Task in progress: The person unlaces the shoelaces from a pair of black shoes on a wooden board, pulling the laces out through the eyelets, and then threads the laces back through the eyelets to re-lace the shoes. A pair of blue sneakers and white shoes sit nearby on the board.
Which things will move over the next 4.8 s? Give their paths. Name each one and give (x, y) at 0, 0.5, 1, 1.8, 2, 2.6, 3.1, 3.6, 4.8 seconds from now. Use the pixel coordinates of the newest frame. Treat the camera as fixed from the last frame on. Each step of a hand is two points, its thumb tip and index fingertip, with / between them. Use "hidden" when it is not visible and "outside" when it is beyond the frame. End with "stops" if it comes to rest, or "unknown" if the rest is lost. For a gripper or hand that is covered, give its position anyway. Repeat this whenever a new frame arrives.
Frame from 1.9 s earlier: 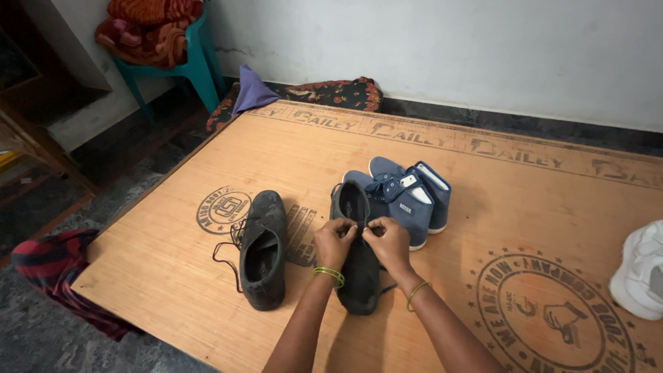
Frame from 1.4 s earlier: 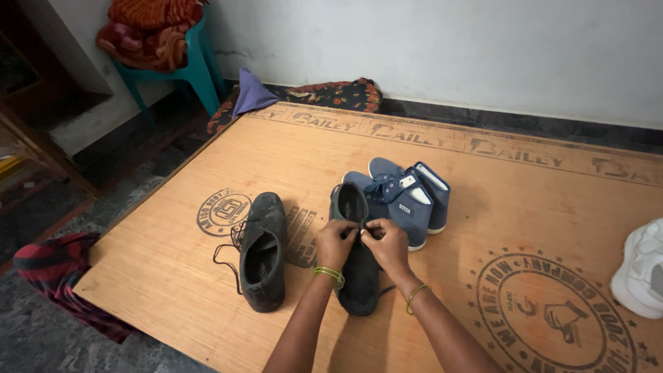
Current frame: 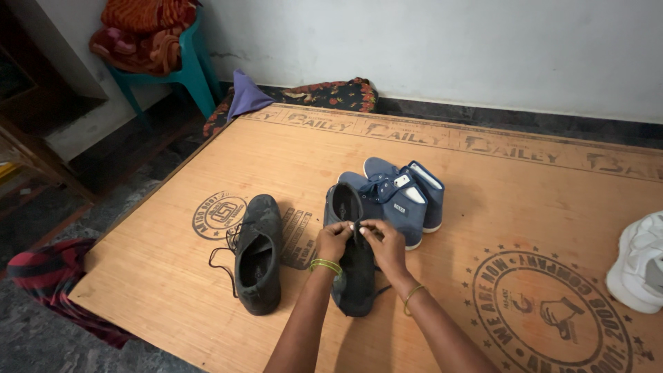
left hand: (352, 227)/(352, 225) (333, 231)/(343, 218) (328, 230)/(332, 214) (339, 232)/(343, 233) (349, 225)/(341, 225) (346, 229)/(351, 220) (345, 232)/(346, 226) (345, 234)/(345, 229) (319, 234)/(322, 243)
right hand: (362, 229)/(364, 223) (452, 180)/(446, 179) (375, 235)/(375, 226) (366, 229)/(369, 226) (357, 229)/(355, 211) (391, 202)/(388, 204) (356, 226)/(359, 222) (352, 230)/(353, 226) (372, 224)/(369, 221)

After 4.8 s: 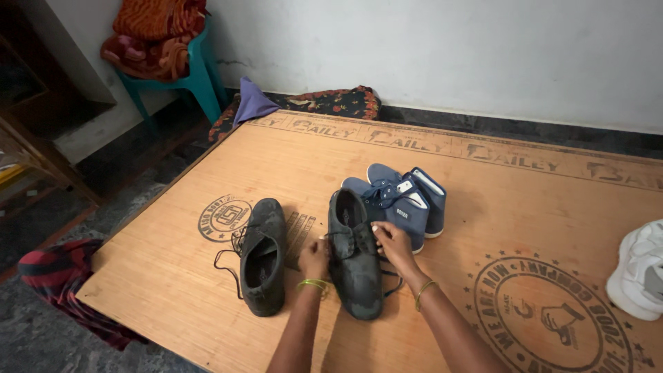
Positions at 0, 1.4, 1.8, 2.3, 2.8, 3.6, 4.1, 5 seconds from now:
left hand: (322, 238)/(325, 247) (318, 237)/(311, 227) (343, 232)/(339, 239) (349, 237)/(350, 232) (348, 229)/(347, 224) (357, 229)/(347, 222) (357, 231)/(354, 231) (338, 233)/(339, 229)
right hand: (375, 229)/(372, 226) (383, 223)/(380, 226) (381, 224)/(377, 226) (380, 207)/(378, 209) (355, 228)/(359, 219) (360, 220)/(363, 217) (365, 228)/(365, 219) (372, 226)/(376, 228)

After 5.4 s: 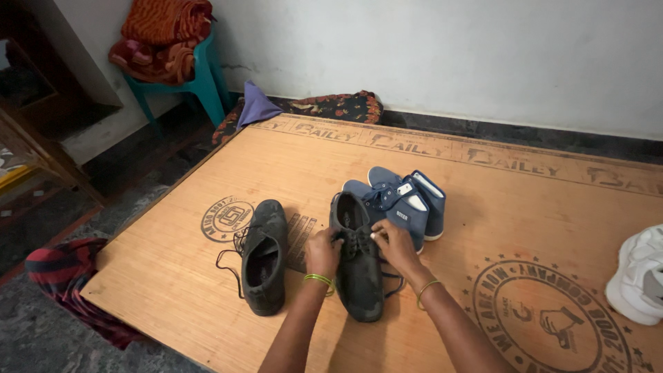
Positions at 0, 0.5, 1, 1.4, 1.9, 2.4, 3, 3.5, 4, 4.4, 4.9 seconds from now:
black shoelace: (357, 237) (358, 237) (362, 232) (363, 236) (358, 237) (357, 237) (362, 233) (363, 245) stops
left hand: (340, 241)/(336, 231) (343, 237)/(342, 234) (357, 247)/(363, 245) (361, 231)/(359, 231) (351, 230)/(347, 231) (358, 234)/(352, 227) (360, 235)/(358, 228) (356, 241)/(357, 243) (363, 249)/(361, 243) (361, 245)/(359, 237) (360, 243)/(359, 236)
right hand: (372, 235)/(375, 229) (372, 233)/(374, 233) (356, 216)/(360, 212) (366, 230)/(367, 226) (367, 241)/(369, 235) (359, 238)/(361, 235) (364, 220)/(366, 219) (374, 243)/(372, 238) (367, 249)/(371, 241) (369, 244)/(372, 237) (377, 245)/(378, 241)

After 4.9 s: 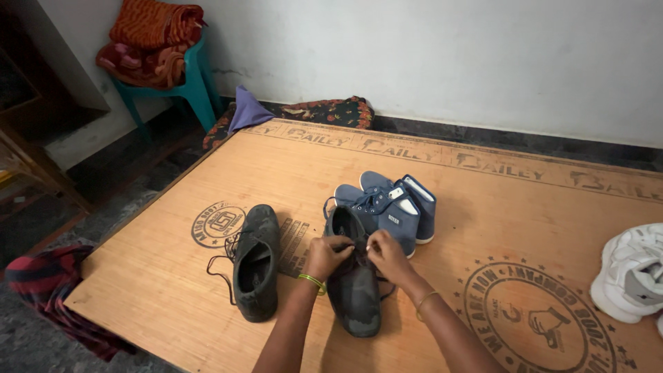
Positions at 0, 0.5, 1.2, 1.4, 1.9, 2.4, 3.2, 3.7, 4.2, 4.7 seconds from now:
right hand: (370, 249)/(370, 244) (376, 261)/(377, 250) (366, 245)/(366, 248) (369, 247)/(372, 244) (374, 248)/(377, 245) (375, 236)/(372, 229) (379, 235)/(374, 233) (371, 256)/(362, 246) (359, 254)/(358, 249) (366, 231)/(364, 226)

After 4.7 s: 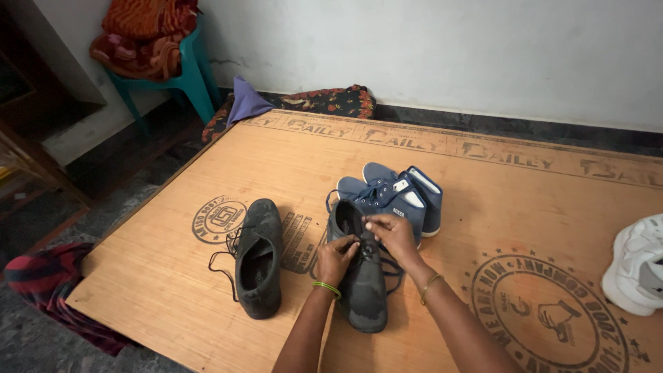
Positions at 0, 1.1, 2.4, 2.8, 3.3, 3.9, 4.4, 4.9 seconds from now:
right hand: (368, 225)/(366, 220) (360, 233)/(360, 225) (363, 244)/(361, 236) (360, 247)/(367, 234) (356, 246)/(363, 241) (367, 252)/(373, 249) (368, 232)/(366, 224) (368, 226)/(368, 224)

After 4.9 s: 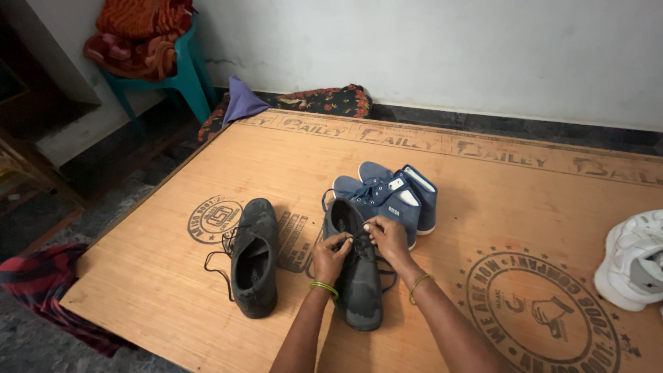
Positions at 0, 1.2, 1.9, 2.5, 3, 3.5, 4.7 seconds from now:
left hand: (349, 241)/(347, 236) (351, 239)/(348, 236) (310, 227)/(315, 245) (323, 247)/(335, 246) (344, 252)/(346, 245) (348, 244)/(345, 239) (349, 242)/(344, 241)
right hand: (365, 225)/(365, 224) (360, 239)/(357, 232) stops

